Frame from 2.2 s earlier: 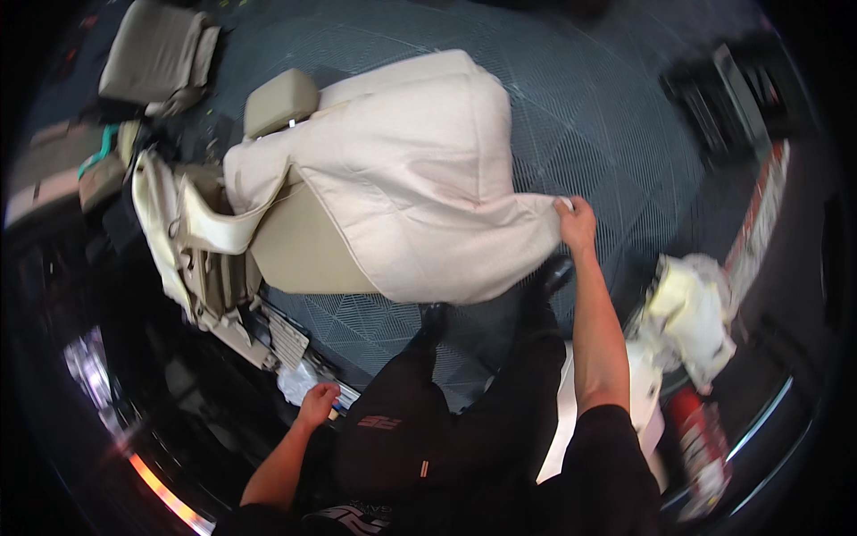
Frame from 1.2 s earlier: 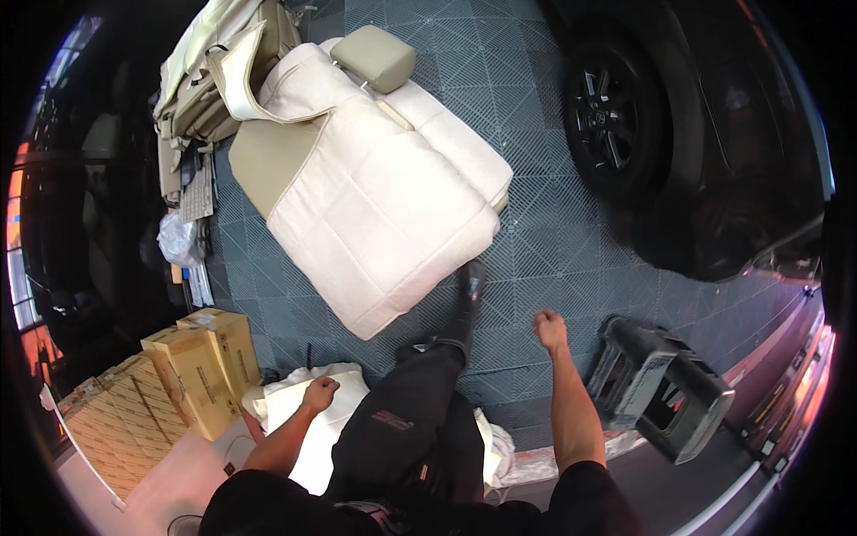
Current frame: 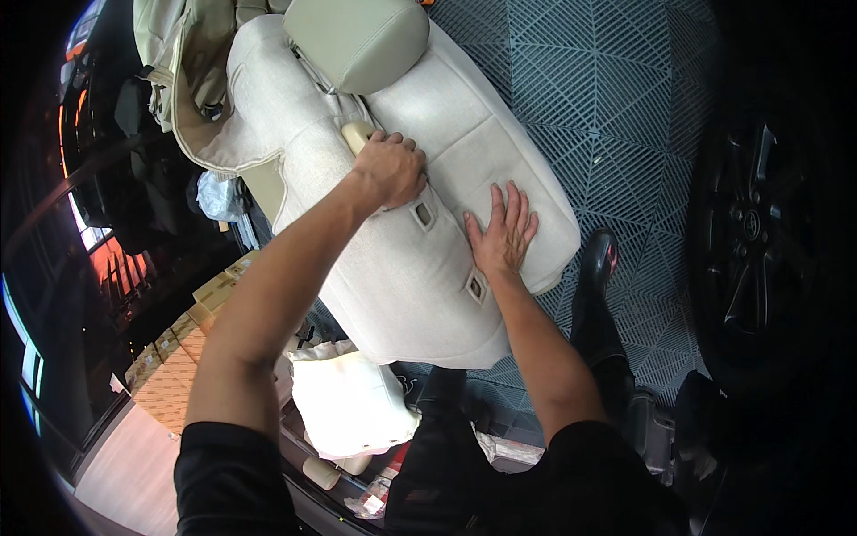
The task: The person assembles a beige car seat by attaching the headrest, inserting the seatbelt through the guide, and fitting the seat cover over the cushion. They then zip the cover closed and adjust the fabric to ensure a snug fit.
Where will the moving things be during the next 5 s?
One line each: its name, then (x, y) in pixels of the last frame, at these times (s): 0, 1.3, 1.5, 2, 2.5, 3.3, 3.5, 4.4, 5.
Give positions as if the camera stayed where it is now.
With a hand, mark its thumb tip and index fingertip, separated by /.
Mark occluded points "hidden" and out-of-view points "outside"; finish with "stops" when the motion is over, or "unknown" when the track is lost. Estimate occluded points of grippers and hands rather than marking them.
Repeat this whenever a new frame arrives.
light beige fabric backrest cover: (375, 255) (298, 290) (303, 295) (266, 266) (248, 270) (248, 287) (235, 296) (255, 333) (255, 333)
beige folding car seat: (435, 188) (328, 223) (296, 223) (251, 223) (286, 215) (260, 240) (243, 255) (285, 292) (285, 292)
beige leather headrest: (356, 40) (356, 40) (356, 40) (356, 40) (356, 40) (356, 40) (356, 40) (356, 40) (178, 195)
left hand: (420, 180)/(410, 163) (248, 310)/(230, 307) (266, 306)/(255, 291) (251, 347)/(235, 341) (219, 372)/(201, 374) (236, 362)/(242, 358) (227, 350)/(236, 348) (200, 293)/(200, 284) (197, 291)/(199, 280)
right hand: (469, 217)/(496, 186) (444, 177)/(475, 135) (423, 192)/(447, 147) (442, 187)/(468, 143) (455, 182)/(471, 138) (453, 177)/(471, 132) (393, 167)/(409, 129) (178, 287)/(183, 281) (129, 290)/(141, 286)

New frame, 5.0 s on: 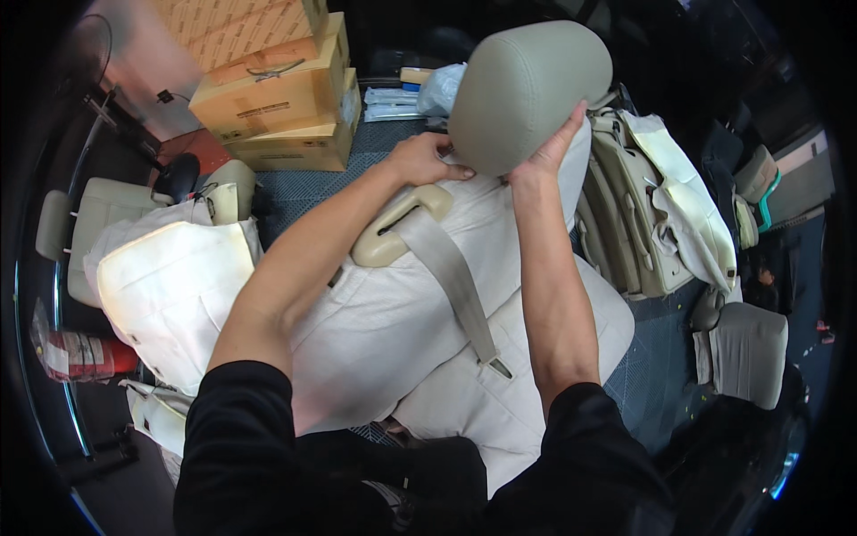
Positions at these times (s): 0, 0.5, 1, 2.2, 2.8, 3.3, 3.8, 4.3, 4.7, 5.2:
beige leather headrest: (526, 96) (540, 99) (564, 103) (571, 103) (560, 100) (554, 95) (542, 78) (556, 72) (541, 57) (539, 60)
left hand: (473, 181)/(458, 148) (476, 181)/(463, 152) (494, 178)/(488, 152) (503, 184)/(498, 162) (496, 178)/(506, 161) (494, 180)/(498, 161) (490, 146)/(477, 99) (510, 76)/(503, 79) (481, 68)/(493, 64) (445, 60)/(486, 56)
right hand: (592, 105)/(544, 77) (598, 113)/(556, 78) (524, 115)/(547, 87) (553, 105)/(567, 77) (587, 94)/(558, 65) (582, 97)/(551, 71) (669, 121)/(638, 102) (648, 57)/(611, 49) (637, 37)/(612, 51) (605, 82)/(585, 85)

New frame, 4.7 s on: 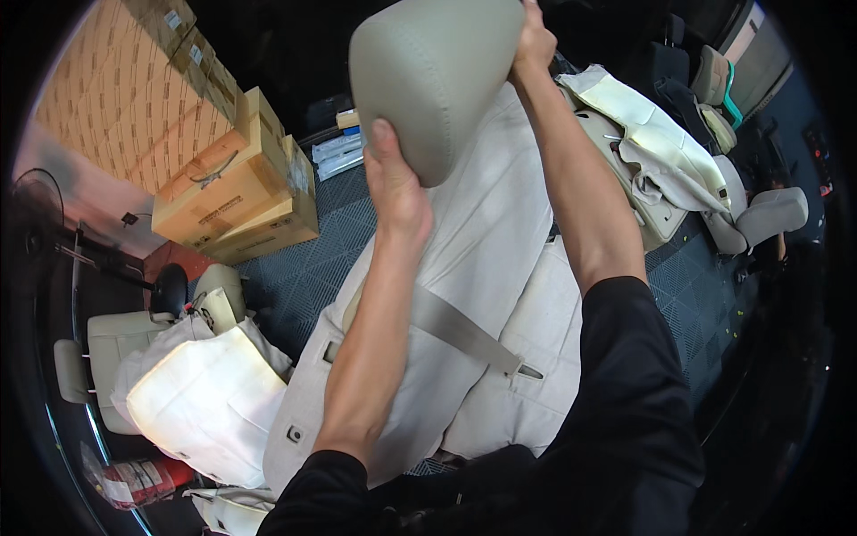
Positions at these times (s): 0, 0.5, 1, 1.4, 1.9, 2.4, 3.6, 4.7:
beige leather headrest: (431, 78) (424, 87) (451, 77) (435, 62) (437, 60) (83, 134) (265, 517) (257, 508)
left hand: (371, 126)/(390, 104) (337, 131)/(378, 101) (344, 114)/(384, 88) (335, 95)/(380, 80) (349, 162)/(378, 131) (62, 269)/(111, 247) (275, 511)/(277, 523) (349, 359)/(316, 329)
right hand: (528, 0)/(510, 25) (516, 61)/(499, 73) (481, 121)/(484, 118) (474, 121)/(478, 120) (442, 88)/(432, 80) (128, 101)/(152, 126) (349, 407)/(332, 376) (353, 281)/(363, 271)

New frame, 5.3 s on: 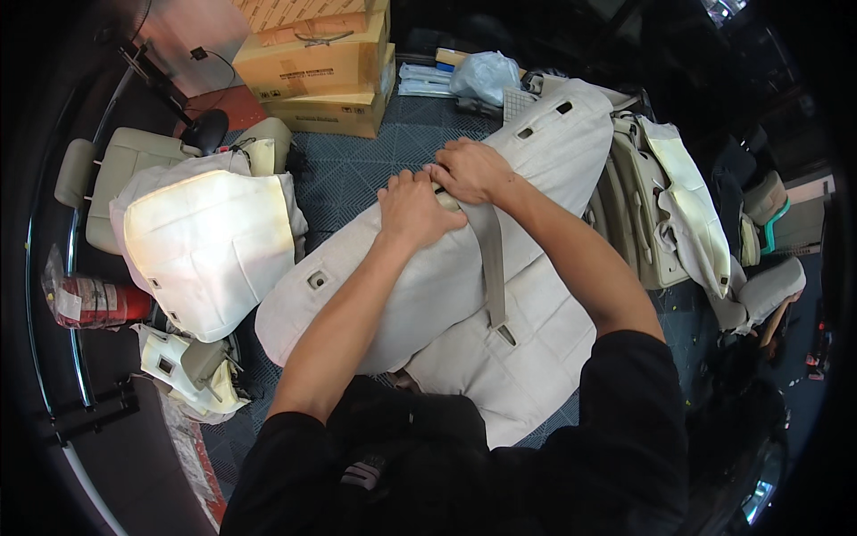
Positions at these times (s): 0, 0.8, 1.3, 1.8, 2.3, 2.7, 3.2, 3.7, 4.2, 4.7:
light beige fabric backrest cover: (449, 261) (449, 261) (449, 261) (449, 261) (449, 261) (449, 261) (449, 261) (449, 261) (423, 253) (437, 251)
beige plastic seatbelt guide: (446, 196) (454, 177) (458, 175) (462, 173) (466, 171) (443, 168) (511, 228) (506, 348) (487, 325) (506, 333)
left hand: (456, 218)/(427, 179) (467, 212)/(445, 190) (487, 218)/(451, 186) (482, 222)/(446, 187) (484, 205)/(430, 178) (468, 203)/(425, 179) (506, 250)/(494, 240) (469, 396)/(469, 379) (271, 330)/(291, 321) (282, 305)/(302, 300)
right hand: (431, 167)/(445, 168) (441, 143)/(459, 170) (443, 151)/(455, 166) (436, 156)/(454, 164) (566, 138)/(524, 139) (452, 99)/(432, 105) (559, 201)/(536, 196) (512, 322)/(516, 323) (475, 312)/(482, 305) (481, 246)/(479, 260)

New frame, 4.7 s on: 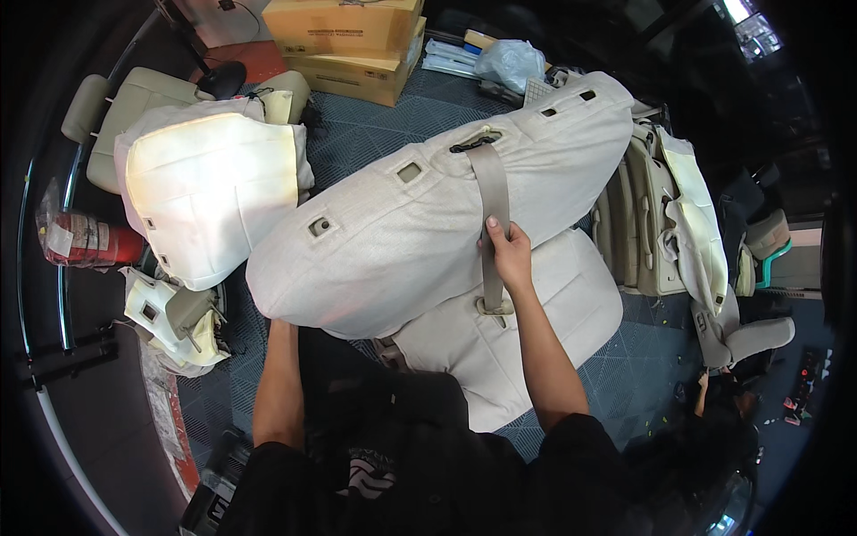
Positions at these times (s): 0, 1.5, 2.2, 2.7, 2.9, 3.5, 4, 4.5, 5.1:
light beige fabric backrest cover: (442, 221) (445, 222) (404, 189) (398, 211) (406, 195) (457, 190) (441, 219) (424, 225) (350, 220)
gray-beige seatbelt strap: (495, 214) hidden (503, 274) (478, 244) (490, 228) hidden hidden hidden (482, 283)
left hand: (277, 256)/(297, 253) (416, 287)/(371, 275) (413, 240)/(381, 236) (330, 120)/(332, 110) (364, 10)/outside unknown
right hand: (489, 216)/(485, 233) (580, 106)/(582, 121) (550, 128)/(539, 114) (487, 240)/(471, 251) (544, 199)/(546, 216) (625, 206)/(619, 199) (591, 211)/(596, 211) (654, 13)/(610, 19) (458, 297)/(463, 294)

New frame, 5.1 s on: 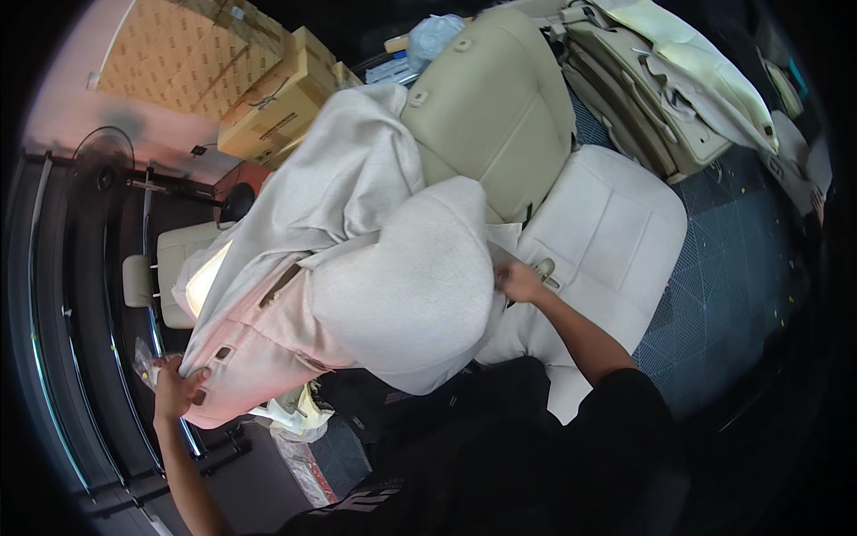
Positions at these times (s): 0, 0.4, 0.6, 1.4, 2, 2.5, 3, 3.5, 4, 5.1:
light beige fabric backrest cover: (355, 261) (361, 264) (378, 270) (381, 250) (386, 159) (388, 199) (472, 230) (375, 287) (456, 230) (401, 264)
gray-beige seatbelt strap: (502, 257) hidden hidden hidden (500, 218) stops
left hand: (208, 371)/(193, 370) (222, 363)/(198, 338) (290, 303)/(272, 267) (502, 338)/(483, 314) (418, 352)/(424, 323) (340, 302)/(341, 278) (349, 353)/(346, 351) (287, 317)/(303, 320) (351, 320)/(370, 318) (321, 301)/(336, 292)
right hand: (486, 281)/(497, 275) (460, 255)/(461, 229) (454, 294)/(458, 270) (452, 232)/(461, 220) outside (611, 23)/(608, 40) (481, 77)/(534, 68) (401, 191)/(418, 196) (445, 242)/(446, 209) (327, 243)/(326, 230)

